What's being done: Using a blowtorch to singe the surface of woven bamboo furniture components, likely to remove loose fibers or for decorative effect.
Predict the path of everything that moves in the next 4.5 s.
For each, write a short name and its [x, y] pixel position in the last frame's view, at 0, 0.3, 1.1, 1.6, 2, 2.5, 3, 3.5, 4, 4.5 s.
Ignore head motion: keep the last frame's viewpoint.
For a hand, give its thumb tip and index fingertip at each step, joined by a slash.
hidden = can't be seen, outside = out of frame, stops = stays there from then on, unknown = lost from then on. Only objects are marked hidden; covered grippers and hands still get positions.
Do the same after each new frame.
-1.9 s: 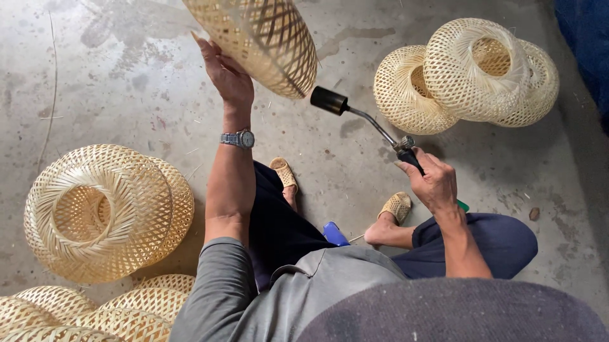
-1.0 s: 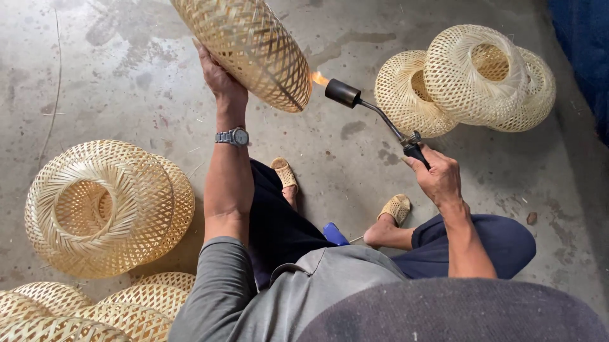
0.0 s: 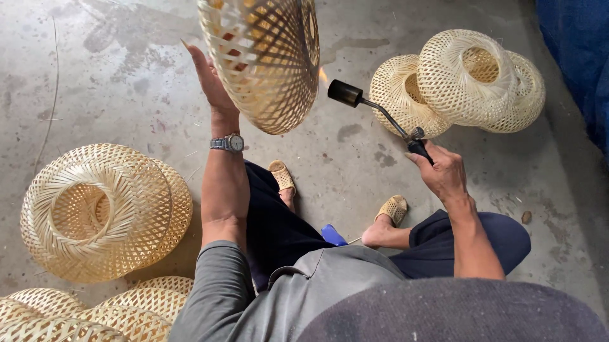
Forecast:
gas blowtorch: [384, 112] [374, 117] [376, 109] [381, 104] [371, 120] [375, 109] [375, 107] [372, 116] [372, 116] [377, 112]
woven bamboo lampshade: [261, 59] [269, 55] [248, 54] [251, 53] [259, 56] [252, 55] [246, 54] [252, 49] [243, 52] [250, 58]
left hand: [191, 47]/[230, 37] [201, 51]/[243, 47] [201, 57]/[228, 43] [204, 58]/[222, 40] [198, 55]/[227, 48] [206, 59]/[234, 59] [212, 61]/[230, 44] [204, 58]/[221, 41] [202, 53]/[218, 39] [199, 55]/[216, 39]

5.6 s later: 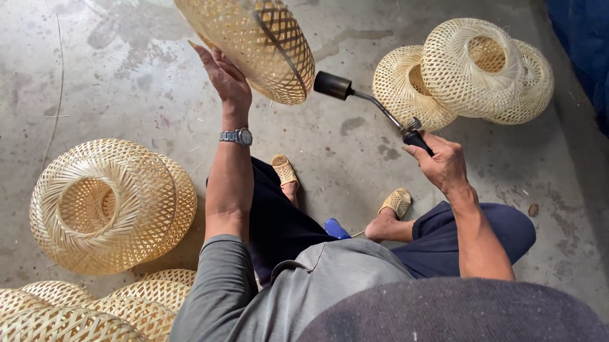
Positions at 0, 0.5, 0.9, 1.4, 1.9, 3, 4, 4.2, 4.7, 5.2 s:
gas blowtorch: [377, 104] [372, 107] [379, 99] [376, 98] [371, 103] [417, 60] [493, 20] [507, 22] [521, 20] [506, 38]
woven bamboo lampshade: [249, 46] [254, 50] [249, 60] [253, 48] [257, 56] [290, 48] [306, 69] [310, 74] [304, 59] [296, 47]
left hand: [196, 54]/[219, 35] [200, 54]/[231, 44] [208, 60]/[234, 46] [200, 54]/[227, 60] [207, 53]/[231, 67] [255, 62]/[265, 68] unknown
right hand: [406, 150]/[411, 130] [404, 149]/[411, 128] [406, 146]/[414, 131] [411, 144]/[419, 125] [408, 143]/[417, 126] [462, 108]/[478, 86] [550, 79]/[561, 58] [565, 82]/[576, 62] [579, 84]/[588, 65] [573, 99]/[581, 87]

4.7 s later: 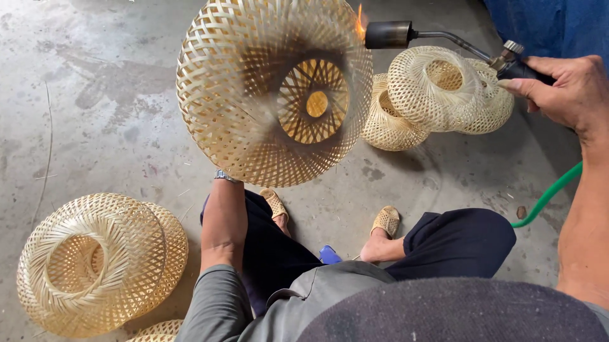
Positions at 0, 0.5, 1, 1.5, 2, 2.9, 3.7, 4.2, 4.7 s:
gas blowtorch: [451, 37] [444, 53] [431, 72] [411, 94] [397, 46] [386, 85] [370, 121] [362, 76] [380, 46]
woven bamboo lampshade: [275, 89] [267, 79] [255, 76] [244, 71] [261, 81] [244, 84] [242, 86] [253, 87] [264, 85]
left hand: [236, 126]/[249, 111] [228, 127]/[242, 113] [213, 129]/[230, 115] [206, 129]/[224, 115] [191, 132]/[213, 115] [179, 150]/[202, 130] [202, 102]/[217, 89] [207, 97]/[225, 84] [216, 102]/[230, 89]
right hand: [509, 83]/[513, 67] [510, 96]/[515, 86] [488, 108]/[493, 99] [468, 122]/[469, 107] [457, 84]/[459, 74] [442, 118]/[444, 104] [425, 145]/[426, 129] [416, 120]/[420, 105] [424, 85]/[428, 78]

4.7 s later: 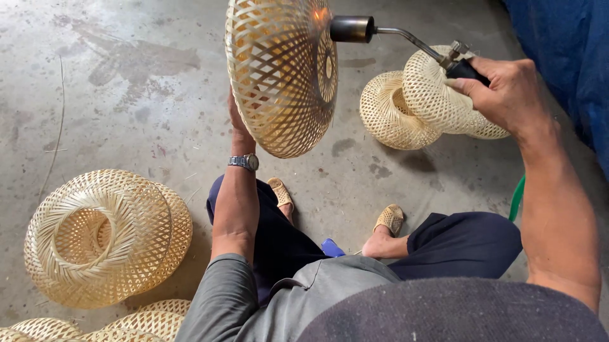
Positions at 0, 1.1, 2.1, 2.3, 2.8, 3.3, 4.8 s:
gas blowtorch: [409, 36] [468, 36] [411, 49] [401, 31] [391, 48] [367, 74] [426, 80]
woven bamboo lampshade: [282, 70] [282, 72] [284, 77] [284, 78] [272, 79] [256, 83] [306, 108]
left hand: [231, 84]/[247, 72] [238, 90]/[257, 85] [239, 85]/[250, 74] [254, 88]/[262, 86] [254, 86]/[259, 89] [229, 84]/[241, 79] [258, 94]/[272, 95]
right hand: [452, 81]/[457, 74] [524, 77]/[527, 79] [459, 92]/[459, 85] [463, 70]/[463, 68] [453, 81]/[452, 68] [431, 103]/[430, 87] [461, 116]/[461, 119]

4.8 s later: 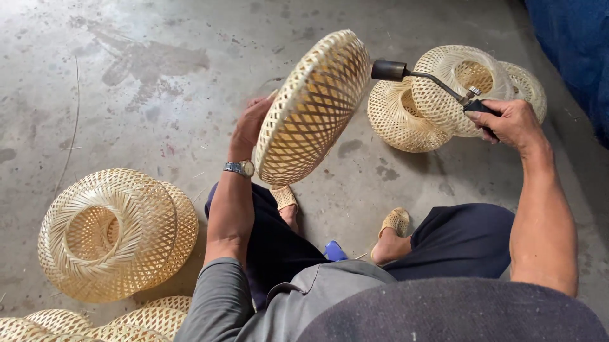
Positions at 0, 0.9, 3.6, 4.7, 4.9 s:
gas blowtorch: [434, 79] [418, 70] hidden [472, 70] [471, 60]
woven bamboo lampshade: [312, 107] [245, 92] [59, 221] stops
left hand: [265, 95]/[279, 96] [298, 117]/[269, 87] [238, 160]/[218, 142] [426, 151]/[444, 122] [436, 131]/[459, 102]
right hand: [471, 115]/[470, 119] [431, 120]/[429, 123] [451, 128]/[452, 122] [472, 126]/[486, 120] [473, 119]/[488, 113]

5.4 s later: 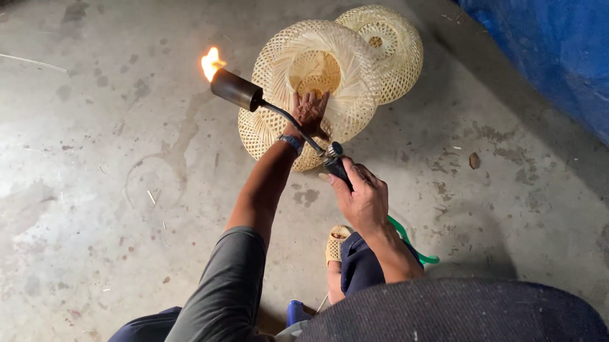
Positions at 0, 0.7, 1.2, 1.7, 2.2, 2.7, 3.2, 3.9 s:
gas blowtorch: [289, 118] [262, 196] [238, 203] [240, 203] [223, 198] [244, 209] [263, 205] [271, 211]
woven bamboo lampshade: [316, 84] [169, 174] [138, 210] [145, 206] [159, 202] [198, 211] [235, 247] [226, 226]
left hand: [323, 140]/[323, 93] [218, 243]/[184, 205] [189, 271]/[156, 249] [186, 269]/[160, 250] [187, 263]/[174, 247] [196, 261]/[193, 254] [237, 280]/[221, 257] [254, 261]/[238, 247]
right hand: [329, 176]/[339, 160] [304, 222]/[314, 205] [292, 238]/[296, 223] [297, 235]/[306, 220] [285, 224]/[296, 208] [291, 221]/[302, 208] [295, 217]/[304, 204] [302, 223]/[311, 209]

